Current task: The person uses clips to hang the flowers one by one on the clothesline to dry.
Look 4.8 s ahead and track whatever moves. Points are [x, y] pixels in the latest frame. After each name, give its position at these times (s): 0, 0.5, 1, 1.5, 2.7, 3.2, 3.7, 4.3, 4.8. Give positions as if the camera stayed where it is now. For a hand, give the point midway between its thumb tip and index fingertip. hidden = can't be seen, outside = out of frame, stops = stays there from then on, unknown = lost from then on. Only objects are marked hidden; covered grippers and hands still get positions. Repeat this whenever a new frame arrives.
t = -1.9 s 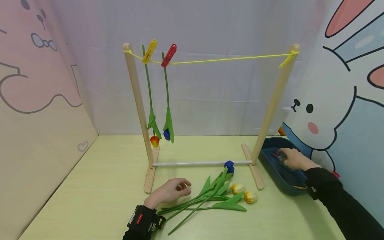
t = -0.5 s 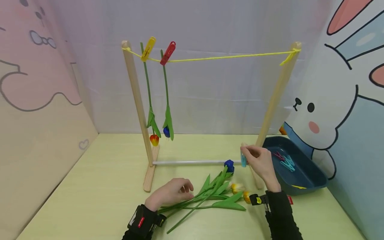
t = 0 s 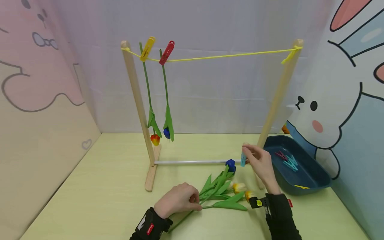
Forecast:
light blue clothespin: [244, 159] [245, 155] [248, 152] [249, 153] [254, 152] [255, 150] [254, 150] [259, 149] [257, 148]
blue tulip with spread leaves: [209, 196] [209, 195] [207, 190] [205, 181] [201, 167] [199, 168] [196, 161] [192, 161] [190, 159]
left hand: [200, 208] [199, 208] [194, 202] [193, 190] [186, 175] [182, 167] [178, 161] [176, 158] [172, 159]
right hand: [242, 148] [244, 146] [249, 143] [248, 144] [255, 144] [257, 142] [256, 142] [263, 141] [263, 141]

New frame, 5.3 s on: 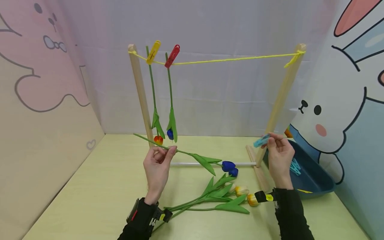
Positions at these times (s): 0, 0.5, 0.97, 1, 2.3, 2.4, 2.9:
light blue clothespin: [262, 141] [245, 100] [227, 77] [225, 75] [195, 52] [194, 53] [192, 55]
blue tulip with spread leaves: [187, 153] [189, 130] [191, 114] [191, 114] [190, 106] stops
left hand: [170, 153] [181, 124] [187, 107] [188, 106] [189, 93] stops
right hand: [267, 135] [251, 94] [230, 69] [229, 67] [197, 40] [197, 40] [194, 43]

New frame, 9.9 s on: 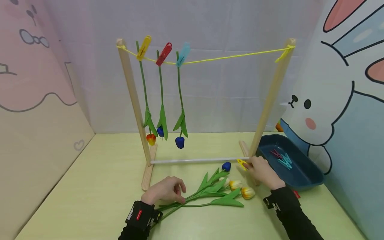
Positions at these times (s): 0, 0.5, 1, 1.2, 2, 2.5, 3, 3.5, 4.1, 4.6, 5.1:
yellow clothespin: [243, 164] [244, 151] [247, 152] [247, 150] [258, 152] [260, 152] [263, 151] [263, 151] [262, 147] [253, 122] [241, 105]
blue tulip with narrow leaves: [197, 192] [197, 192] [198, 191] [197, 191] [198, 191] [191, 173] [190, 157] [173, 148] [173, 141] [187, 128] [197, 119]
left hand: [184, 198] [184, 202] [185, 201] [186, 201] [187, 200] [181, 178] [177, 160] [162, 149] [160, 140] [182, 119] [199, 114]
right hand: [244, 167] [243, 152] [243, 152] [244, 151] [254, 148] [257, 147] [261, 148] [261, 147] [260, 141] [255, 118] [242, 101]

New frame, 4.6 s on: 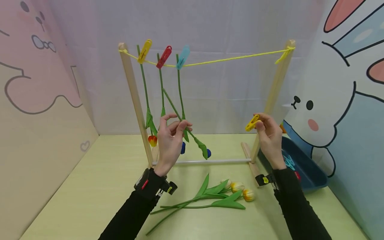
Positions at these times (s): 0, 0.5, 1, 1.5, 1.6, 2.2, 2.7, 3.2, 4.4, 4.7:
yellow clothespin: [253, 123] [241, 106] [229, 99] [219, 86] [218, 79] [212, 53] [208, 55] [205, 58] stops
blue tulip with narrow leaves: [187, 129] [197, 120] [200, 109] [200, 102] [200, 102] [202, 100] [202, 100] [201, 100] [201, 101] [201, 104]
left hand: [183, 120] [199, 115] [203, 103] [202, 95] [202, 94] [204, 92] [204, 92] [204, 92] [202, 93] [201, 96]
right hand: [255, 119] [241, 102] [228, 97] [218, 86] [217, 79] [215, 50] [212, 48] [208, 50] [209, 49] [213, 49]

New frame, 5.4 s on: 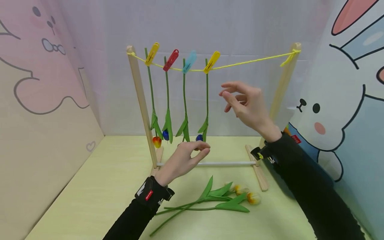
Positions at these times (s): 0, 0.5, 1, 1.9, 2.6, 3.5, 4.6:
teal clothespin: hidden hidden hidden hidden hidden [292, 167] [279, 146]
left hand: [209, 151] [202, 176] [197, 182] [195, 184] [195, 185] [194, 185] [196, 190]
right hand: [222, 92] [230, 126] [260, 141] [287, 164] [288, 168] [286, 165] [273, 144]

